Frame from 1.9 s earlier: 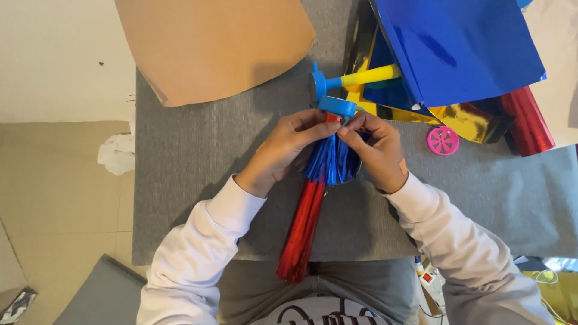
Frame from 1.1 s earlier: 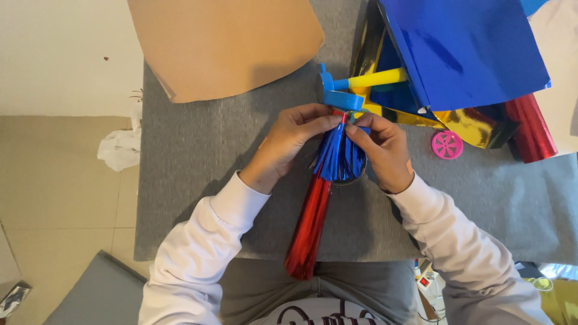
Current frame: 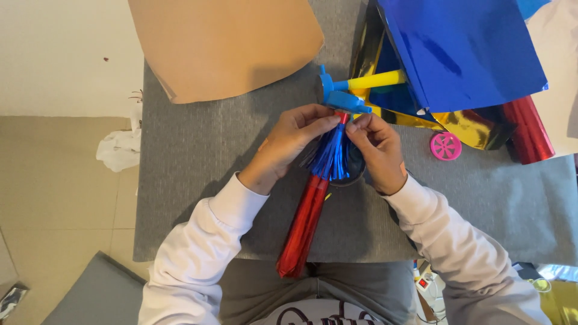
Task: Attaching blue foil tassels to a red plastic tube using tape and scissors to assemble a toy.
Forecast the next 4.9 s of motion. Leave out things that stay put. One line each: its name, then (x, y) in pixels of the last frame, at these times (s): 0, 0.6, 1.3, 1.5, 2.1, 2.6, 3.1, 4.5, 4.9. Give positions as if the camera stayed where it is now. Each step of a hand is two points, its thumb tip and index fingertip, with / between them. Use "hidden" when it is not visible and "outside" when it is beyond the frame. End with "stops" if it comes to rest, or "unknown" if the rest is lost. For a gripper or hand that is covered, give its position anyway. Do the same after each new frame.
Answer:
red foil toy horn with blue tassels and blue cap: (319, 181) (315, 181) (316, 185) (315, 186) (302, 191) (296, 205) (300, 193) (310, 179) (311, 179)
thin roll of clear tape: (343, 165) (343, 165) (343, 168) (332, 179) stops
left hand: (340, 119)/(339, 115) (344, 123)/(340, 118) (351, 135)/(349, 123) (352, 136)/(351, 125) (340, 147)/(324, 140) (343, 160)/(336, 155) (347, 150)/(329, 147) (339, 121)/(344, 120) (339, 122)/(345, 115)
right hand: (349, 124)/(351, 133) (346, 125)/(346, 129) (344, 131)/(353, 133) (345, 131)/(354, 133) (327, 163)/(337, 148) (323, 153)/(323, 142) (366, 151)/(365, 147) (354, 130)/(355, 122) (347, 127)/(345, 117)

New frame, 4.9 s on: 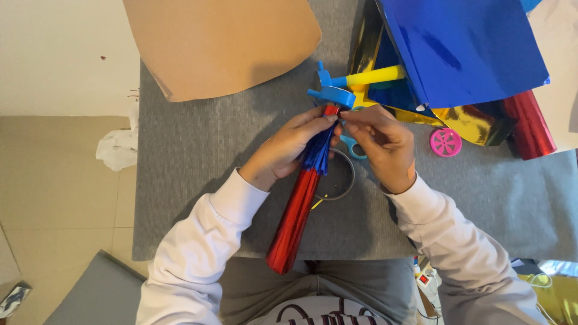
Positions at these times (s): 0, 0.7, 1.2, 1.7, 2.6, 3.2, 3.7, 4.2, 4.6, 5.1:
left hand: (337, 118)/(343, 111) (338, 125)/(343, 114) (339, 123)/(341, 113) (337, 116)/(342, 107) (338, 118)/(341, 111) (341, 119)/(348, 116) (344, 123)/(348, 123) (342, 125)/(345, 125) (344, 124)/(347, 122) (348, 124)/(359, 120)
right hand: (345, 124)/(342, 113) (350, 124)/(363, 95) (334, 152)/(347, 139) (334, 147)/(334, 137) (353, 124)/(375, 88) (358, 121)/(380, 79) (343, 136)/(374, 76) (341, 137)/(374, 76) (342, 136)/(371, 79) (343, 135)/(371, 81)

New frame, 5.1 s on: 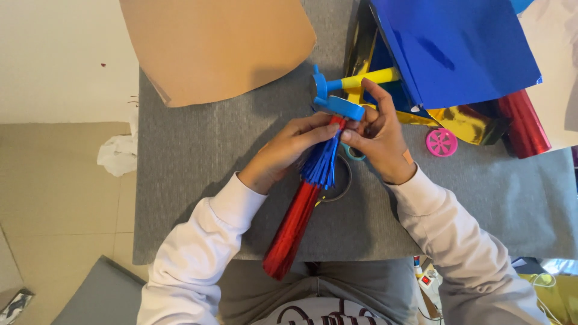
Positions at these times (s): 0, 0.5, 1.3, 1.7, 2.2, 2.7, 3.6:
red foil toy horn with blue tassels and blue cap: (310, 185) (315, 185) (324, 176) (290, 21) (293, 4) stops
large dark blue foil sheet: (456, 50) (456, 50) (456, 50) (456, 50) (456, 50) (456, 50) (494, 53)
left hand: (342, 126)/(353, 121) (331, 129)/(348, 115) (329, 110)/(343, 95) outside (235, 1)/(241, 10) (266, 42)/(262, 41) (286, 98)/(281, 85)
right hand: (338, 137)/(365, 83) (350, 136)/(346, 85) (357, 116)/(349, 82) (459, 70)/(441, 55) (390, 94)/(394, 70) (390, 88)/(391, 84) (562, 49)/outside

